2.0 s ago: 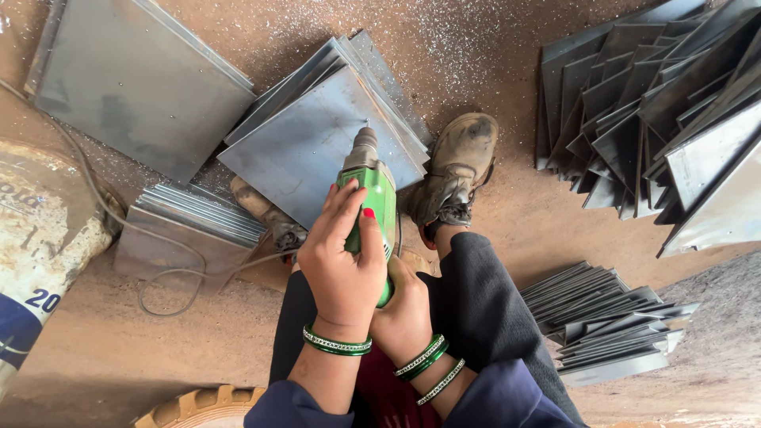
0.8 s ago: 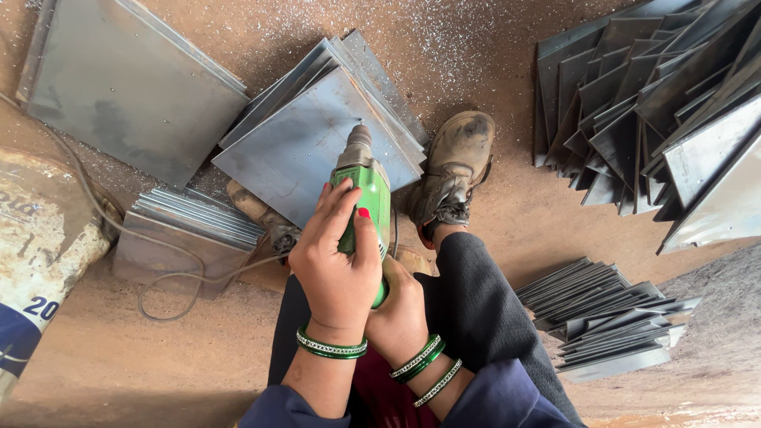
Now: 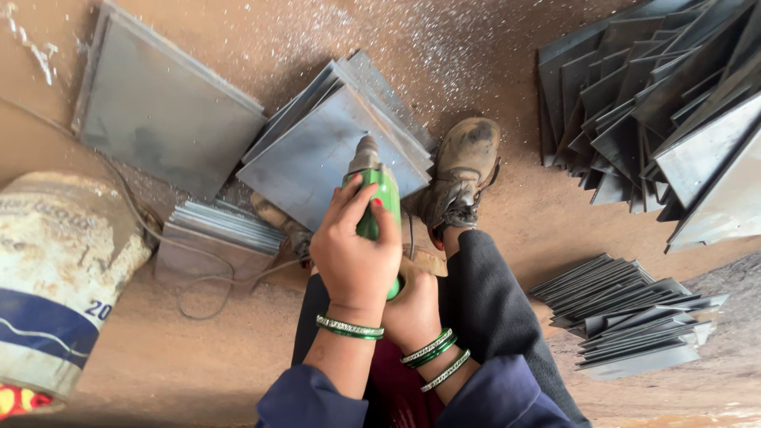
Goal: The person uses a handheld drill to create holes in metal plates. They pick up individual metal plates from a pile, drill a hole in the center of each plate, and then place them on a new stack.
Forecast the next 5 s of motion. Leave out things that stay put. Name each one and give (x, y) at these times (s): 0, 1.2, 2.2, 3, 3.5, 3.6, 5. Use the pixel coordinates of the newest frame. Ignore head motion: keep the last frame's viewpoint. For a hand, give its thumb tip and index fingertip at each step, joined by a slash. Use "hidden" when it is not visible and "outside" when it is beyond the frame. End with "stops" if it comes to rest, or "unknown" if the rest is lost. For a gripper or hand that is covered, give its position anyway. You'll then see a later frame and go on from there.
green electric drill: (372, 200) (376, 183) (330, 250) (319, 243) (322, 239) (322, 238) (331, 219)
left hand: (377, 205)/(373, 187) (385, 194)/(384, 174) (315, 259)/(317, 241) (305, 252)/(305, 233) (315, 243)/(307, 222) (322, 244)/(296, 220) (325, 234)/(322, 207)
right hand: (355, 285)/(374, 265) (357, 283)/(373, 264) (325, 326)/(348, 303) (314, 317)/(333, 291) (318, 312)/(335, 288) (320, 309)/(337, 283) (317, 302)/(340, 288)

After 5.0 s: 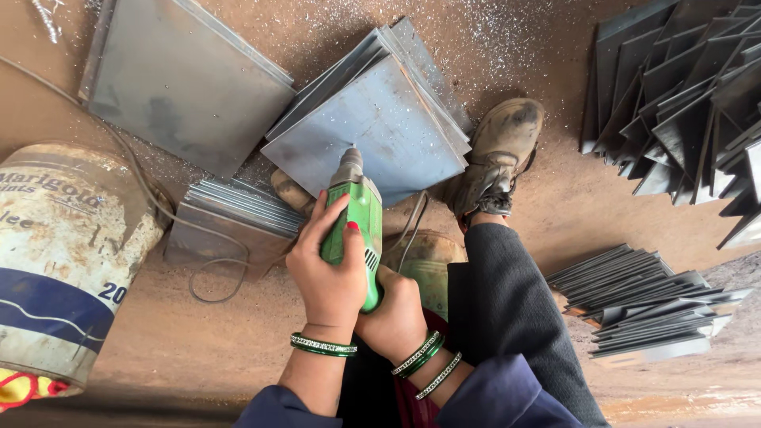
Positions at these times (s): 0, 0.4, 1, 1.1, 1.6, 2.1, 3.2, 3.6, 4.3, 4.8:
green electric drill: (354, 216) (353, 234) (368, 257) (368, 263) (373, 260) (373, 259) (378, 253) (378, 255) (353, 262) (413, 228)
left hand: (350, 234)/(346, 203) (350, 241)/(344, 213) (362, 288)/(359, 252) (365, 286)/(361, 250) (368, 281)/(365, 249) (371, 279)/(367, 248) (373, 271)/(369, 241) (374, 272)/(368, 241) (354, 289)/(346, 249) (93, 79)/(76, 57)
right hand: (336, 306)/(360, 291) (337, 316)/(361, 297) (348, 336)/(373, 306) (349, 340)/(369, 310) (354, 335)/(376, 316) (356, 334)/(374, 305) (364, 332)/(380, 309) (363, 337)/(379, 312) (335, 342)/(349, 311) (374, 321)/(378, 294)

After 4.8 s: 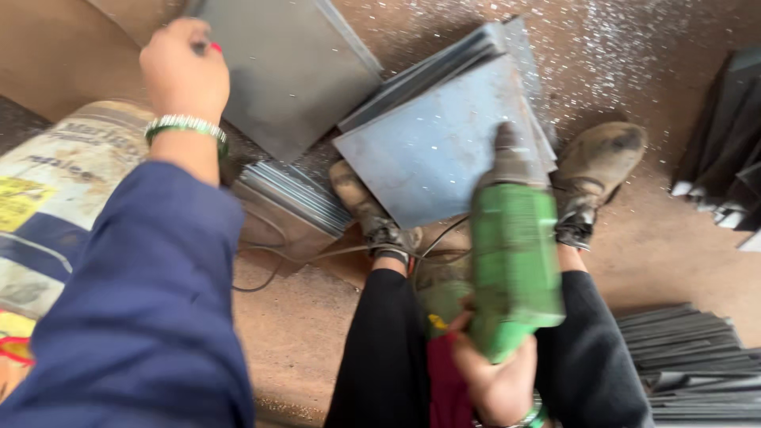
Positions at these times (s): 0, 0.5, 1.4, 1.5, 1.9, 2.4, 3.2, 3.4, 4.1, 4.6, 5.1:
green electric drill: (514, 244) (540, 228) (561, 223) (561, 221) (562, 215) (564, 213) (588, 225) (625, 230) (603, 306) (579, 349) (575, 323)
square grey metal plate: (283, 65) (283, 65) (259, 55) (255, 59) (253, 57) (263, 68) (226, 96) (301, 168) (423, 141) (428, 146) (421, 144)
left hand: (208, 44)/(199, 20) (347, 17)/outside (351, 85)/outside (353, 84)/outside (325, 81)/(217, 27) (200, 99)/(235, 125) (235, 176)/(226, 193) (307, 288)/(275, 331) (375, 216)/(356, 224) (483, 343)/(488, 333) (349, 173)/(354, 165)
right hand: (456, 336)/(464, 308) (477, 316)/(487, 284) (487, 305)/(504, 275) (488, 305)/(503, 274) (493, 303)/(507, 271) (498, 300)/(511, 268) (518, 307)/(533, 270) (541, 308)/(549, 287) (531, 395)/(540, 351) (531, 423)/(536, 377) (528, 425)/(533, 378)

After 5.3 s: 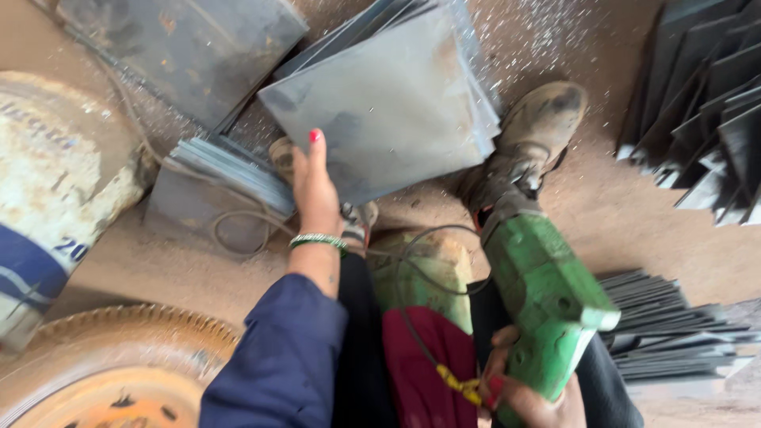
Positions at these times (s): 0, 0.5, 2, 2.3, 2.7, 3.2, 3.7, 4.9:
green electric drill: (545, 283) (538, 269) (521, 246) (423, 223) (420, 198) (419, 194) (420, 192) (451, 162)
square grey metal plate: (376, 105) (397, 106) (372, 113) stops
left hand: (312, 129)/(309, 123) (325, 126)/(295, 140) (423, 152)/(412, 128) (443, 183)/(433, 161) (448, 164)/(441, 148) (443, 163)/(436, 149) (443, 164)/(436, 151) (495, 149)/(467, 147)
right hand: (499, 386)/(502, 337) (494, 375)/(496, 327) (462, 348)/(473, 309) (399, 307)/(408, 281) (394, 283)/(405, 254) (392, 282)/(404, 258) (391, 284)/(405, 262) (398, 272)/(414, 244)

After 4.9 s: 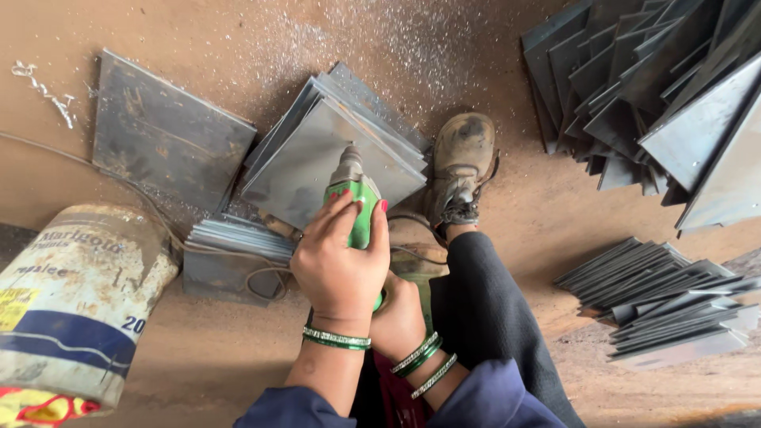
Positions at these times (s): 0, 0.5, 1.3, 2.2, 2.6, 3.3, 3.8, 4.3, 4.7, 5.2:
green electric drill: (354, 212) (349, 208) (351, 204) (370, 238) (371, 229) (374, 228) (372, 230) (373, 228) (372, 230) (523, 223)
left hand: (371, 203)/(354, 203) (379, 199)/(362, 204) (378, 200)/(364, 198) (367, 240)/(371, 211) (373, 242)/(377, 216) (374, 240)/(380, 216) (373, 238)/(378, 215) (370, 239)/(377, 216) (382, 234)/(368, 207) (532, 241)/(522, 228)
right hand: (333, 300)/(352, 274) (333, 302)/(343, 275) (338, 299)/(352, 277) (340, 321)/(357, 278) (346, 311)/(360, 269) (342, 317)/(360, 276) (340, 318)/(360, 275) (344, 315)/(361, 278) (353, 312)/(369, 285) (528, 287)/(544, 288)

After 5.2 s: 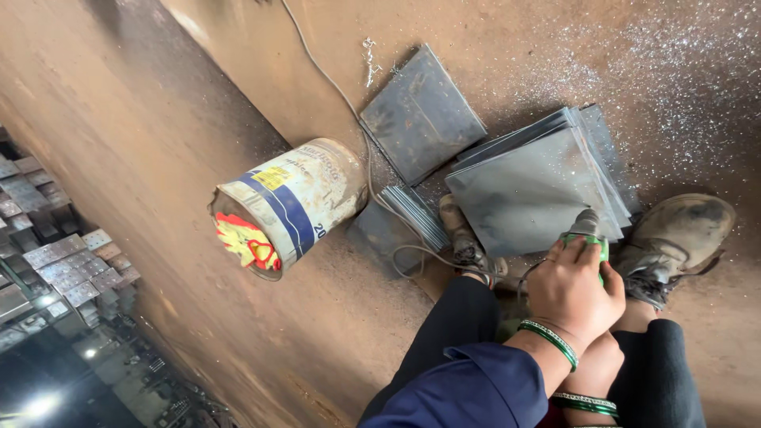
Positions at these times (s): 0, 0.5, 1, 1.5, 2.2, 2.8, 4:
green electric drill: (580, 256) (460, 224) (459, 222) (460, 219) (455, 216) (378, 215) (370, 211)
left hand: (602, 265)/(593, 252) (476, 231)/(471, 212) (478, 228)/(474, 207) (476, 226)/(473, 208) (475, 230)/(470, 208) (378, 223)/(377, 206) (367, 216)/(365, 201)
right hand: (562, 324)/(577, 331) (450, 286)/(455, 277) (448, 281)/(453, 272) (452, 284)/(457, 273) (444, 282)/(448, 267) (371, 279)/(381, 259) (365, 271)/(381, 253)

